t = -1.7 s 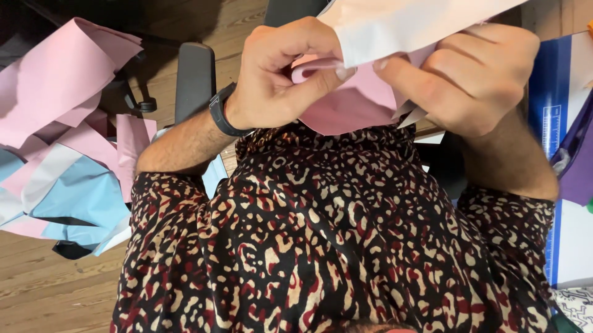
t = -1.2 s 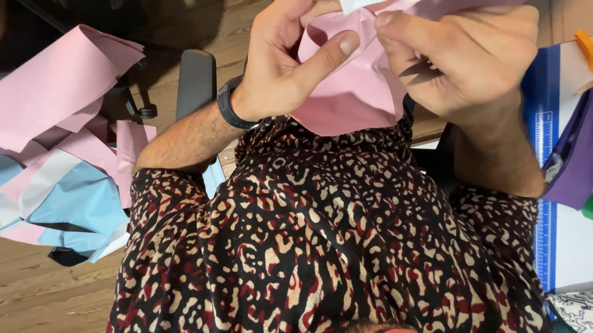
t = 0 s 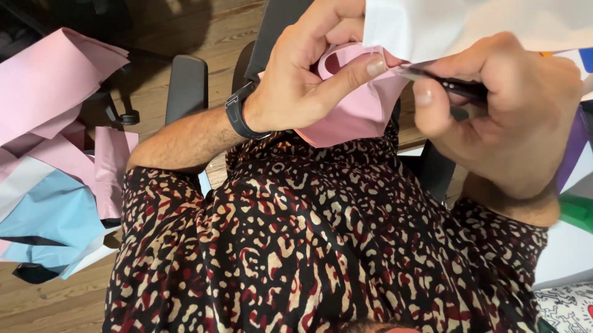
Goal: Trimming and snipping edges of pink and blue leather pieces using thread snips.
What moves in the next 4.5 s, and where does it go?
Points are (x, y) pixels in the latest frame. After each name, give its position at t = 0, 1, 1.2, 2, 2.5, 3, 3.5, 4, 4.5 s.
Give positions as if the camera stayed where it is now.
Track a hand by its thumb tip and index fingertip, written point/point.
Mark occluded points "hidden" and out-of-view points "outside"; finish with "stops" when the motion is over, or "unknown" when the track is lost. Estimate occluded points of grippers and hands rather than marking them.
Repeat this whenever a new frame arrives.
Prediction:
pink, white and blue stitched leather piece: (389, 56) (368, 17) (371, 28) (313, 102) (308, 42) (306, 51) (324, 48) (312, 44) (313, 48)
black thread snips: (449, 83) hidden hidden (413, 11) (421, 17) (436, 10) outside (396, 26) (400, 20)
left hand: (376, 64)/(376, 17) outside outside (363, 58)/outside (355, 18)/outside (361, 24)/(357, 21) (381, 12)/(373, 7) (380, 16)/(379, 1) (384, 17)/outside

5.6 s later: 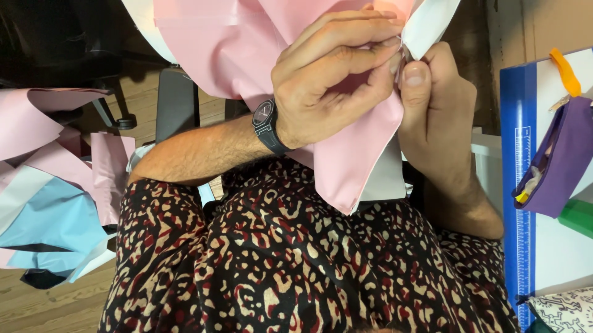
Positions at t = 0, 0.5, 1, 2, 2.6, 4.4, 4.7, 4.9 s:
pink, white and blue stitched leather piece: (315, 83) (312, 83) (308, 84) (303, 78) (303, 81) outside outside outside
black thread snips: (403, 59) (420, 67) (437, 74) (404, 70) (404, 73) outside (348, 88) (369, 78)
left hand: (393, 58)/(390, 45) (388, 46)/(387, 36) (385, 46)/(384, 34) (384, 62)/(371, 68) (377, 66)/(364, 66) unknown
right hand: (414, 64)/(405, 74) (432, 107)/(447, 97) (411, 44)/(428, 40) (421, 75)/(401, 106) (418, 79)/(396, 99) outside (331, 81)/(338, 50) (334, 99)/(336, 77)

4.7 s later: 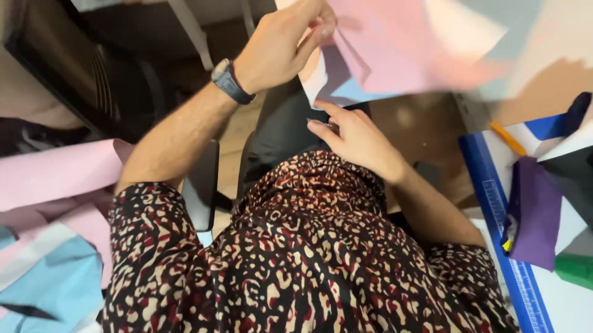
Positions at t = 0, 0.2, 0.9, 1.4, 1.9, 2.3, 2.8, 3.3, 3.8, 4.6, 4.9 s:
pink, white and blue stitched leather piece: (398, 46) (366, 62) (353, 105) (369, 114) (362, 122) (356, 121) (360, 127) (359, 129) (358, 132) (354, 123) (355, 122)
black thread snips: (332, 126) (346, 116) (434, 94) (412, 89) (391, 85) (389, 78) (374, 81) (371, 83) (368, 87) (381, 87) (386, 93)
left hand: (323, 29)/(322, 26) (320, 59)/(315, 53) (287, 84)/(295, 70) (359, 82)/(348, 77) (337, 94)/(329, 93) (329, 94)/(322, 96) (329, 96)/(322, 97) (328, 97)/(321, 98) (333, 97)/(323, 99) (330, 94)/(324, 94) (324, 96)/(320, 95)
right hand: (318, 119)/(324, 99) (319, 130)/(322, 116) (399, 85)/(409, 95) (414, 121)/(404, 97) (379, 93)/(382, 61) (381, 82)/(382, 76) (381, 75)/(363, 86) (375, 87)/(362, 92) (360, 93)/(357, 97) (385, 97)/(364, 91) (399, 86)/(378, 87)

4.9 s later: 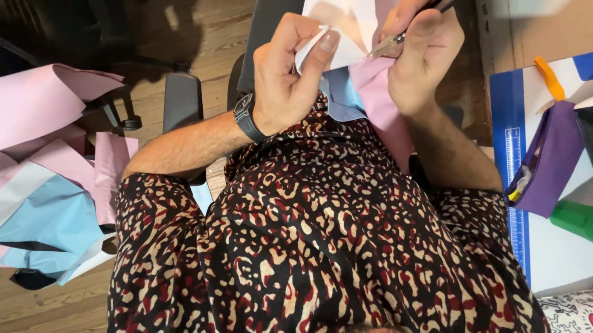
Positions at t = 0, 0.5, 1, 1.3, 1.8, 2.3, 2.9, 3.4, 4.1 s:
pink, white and blue stitched leather piece: (366, 74) (364, 76) (371, 71) (371, 67) (372, 69) (372, 65) (398, 79) (402, 78) (371, 51)
black thread snips: (408, 32) (411, 30) (417, 37) (436, 45) (427, 67) (421, 32) (454, 38) outside outside
left hand: (328, 40)/(322, 38) (325, 43)/(320, 44) (308, 28)/(306, 31) (315, 32)/(308, 33) (314, 34)/(309, 35) (303, 15)/(303, 12) (379, 36)/outside (403, 54)/outside (320, 35)/(320, 21)
right hand: (428, 21)/(397, 24) (404, 27)/(390, 30) outside/(411, 18) (423, 25)/(430, 27) (397, 48)/(416, 50) (388, 21)/(395, 42) (456, 3)/(440, 30) outside outside

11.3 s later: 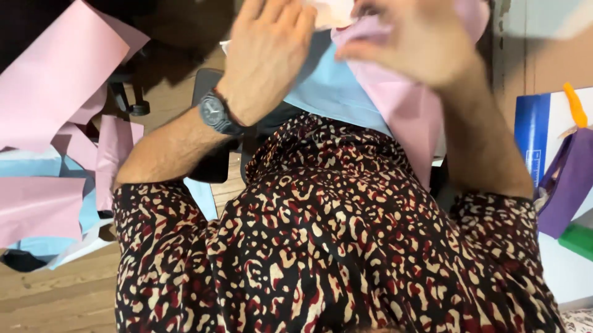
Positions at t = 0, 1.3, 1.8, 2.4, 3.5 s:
pink, white and blue stitched leather piece: (371, 79) (364, 73) (355, 75) (361, 48) (359, 32)
black thread snips: hidden hidden (384, 43) (359, 98) hidden
right hand: (339, 63)/(359, 26) (414, 20)/(415, 28) (365, 39)/(389, 19) (341, 108)/(332, 79) unknown

